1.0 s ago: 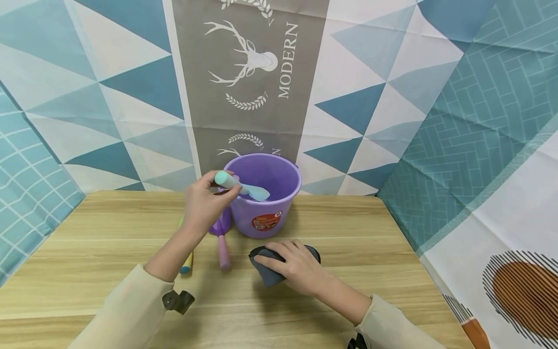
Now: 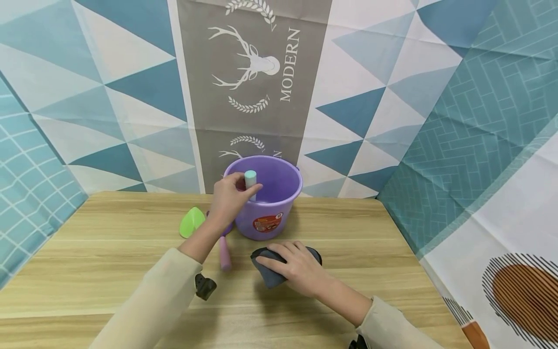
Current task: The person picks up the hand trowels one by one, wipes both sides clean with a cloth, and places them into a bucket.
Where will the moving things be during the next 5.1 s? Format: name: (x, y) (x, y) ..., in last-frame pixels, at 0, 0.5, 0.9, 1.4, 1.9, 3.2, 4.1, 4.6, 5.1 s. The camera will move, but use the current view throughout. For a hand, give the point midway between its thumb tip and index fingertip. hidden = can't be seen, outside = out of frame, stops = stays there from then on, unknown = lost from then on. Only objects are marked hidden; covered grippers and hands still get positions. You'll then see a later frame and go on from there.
left hand: (251, 183) (253, 187) (253, 190) (254, 191) (249, 189) (182, 238) (180, 250) (176, 247) (172, 247)

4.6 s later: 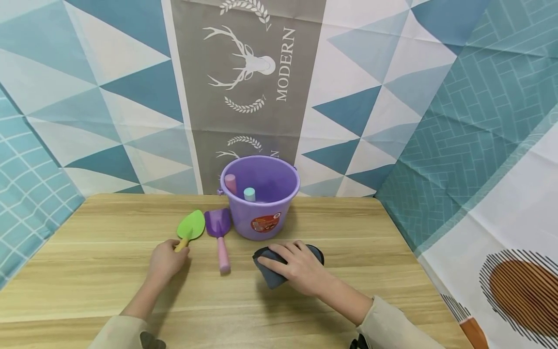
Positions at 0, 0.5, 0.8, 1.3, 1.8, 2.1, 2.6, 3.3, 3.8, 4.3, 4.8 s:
green trowel with yellow handle: (187, 238) (183, 237) (185, 239) (196, 245) (212, 255) (218, 260) (224, 262) (227, 262) (229, 259) (234, 256) (236, 253)
dark gray cloth: (279, 266) (280, 264) (277, 260) (274, 254) (271, 251) (268, 250) (265, 251) (264, 252) (265, 251) (275, 249) (287, 245)
left hand: (174, 248) (169, 249) (169, 252) (178, 259) (192, 269) (199, 271) (209, 273) (215, 271) stops
right hand: (261, 268) (262, 264) (259, 260) (254, 252) (249, 249) (246, 249) (242, 251) (240, 255) (240, 254) (251, 251) (265, 245)

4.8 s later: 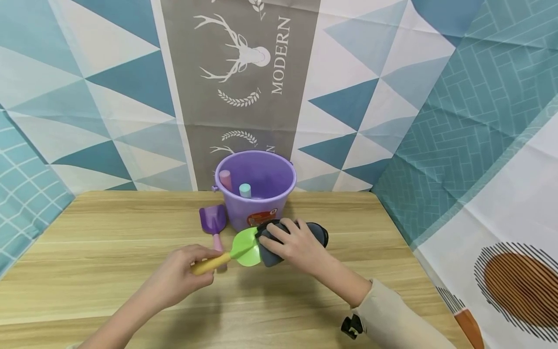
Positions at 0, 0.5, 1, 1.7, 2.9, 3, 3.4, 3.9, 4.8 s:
green trowel with yellow handle: (231, 255) (237, 254) (239, 252) (237, 247) (234, 248) (234, 248) (241, 251) (239, 251) (235, 242)
dark gray cloth: (284, 242) (273, 244) (279, 242) (285, 241) (298, 237) (298, 237) (283, 243) (288, 242) (302, 235)
left hand: (211, 266) (220, 264) (220, 264) (219, 258) (216, 259) (216, 260) (221, 261) (219, 262) (212, 257)
right hand: (261, 243) (249, 242) (255, 241) (261, 239) (273, 237) (274, 235) (261, 240) (266, 240) (287, 223)

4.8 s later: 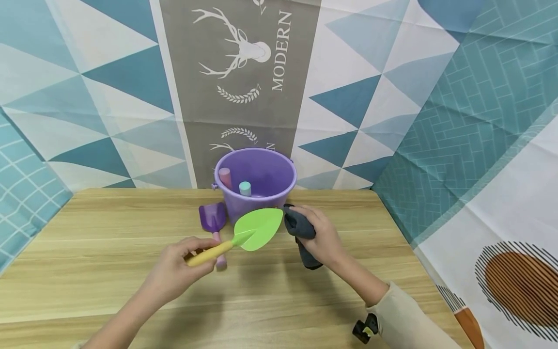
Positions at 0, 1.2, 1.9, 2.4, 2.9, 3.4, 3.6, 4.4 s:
green trowel with yellow handle: (235, 241) (249, 235) (253, 235) (252, 237) (258, 237) (250, 222) (249, 223) (248, 207)
dark gray cloth: (303, 234) (291, 255) (291, 250) (292, 248) (287, 253) (278, 244) (278, 249) (282, 257)
left hand: (212, 256) (230, 250) (235, 250) (234, 252) (238, 251) (228, 242) (226, 241) (220, 221)
right hand: (288, 222) (278, 227) (278, 223) (283, 219) (276, 226) (266, 243) (267, 248) (264, 256)

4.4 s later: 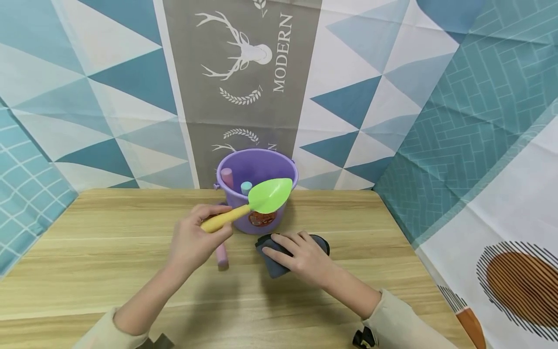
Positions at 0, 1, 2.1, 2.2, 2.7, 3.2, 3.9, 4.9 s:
green trowel with yellow handle: (249, 207) (247, 191) (250, 185) (250, 184) (252, 181) (254, 180) (252, 182) (247, 184)
left hand: (222, 220) (224, 201) (240, 181) (242, 180) (248, 178) (251, 174) (249, 177) (246, 182)

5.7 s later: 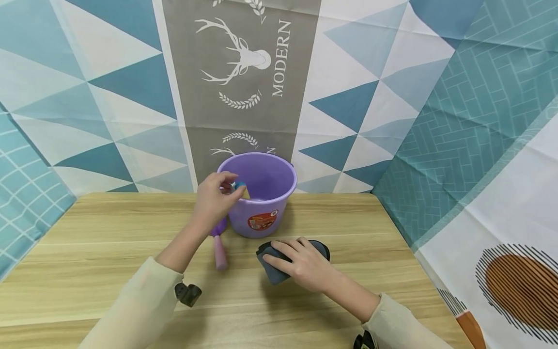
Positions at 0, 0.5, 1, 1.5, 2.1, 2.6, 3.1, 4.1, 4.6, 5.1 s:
purple trowel with pink handle: (218, 238) (218, 238) (218, 238) (218, 238) (218, 238) (217, 238) (213, 237) (202, 238) (198, 246) (200, 253)
left hand: (234, 184) (216, 194) (205, 219) (206, 237) (214, 246) (211, 247) (202, 241) (189, 243) (185, 253) (186, 262)

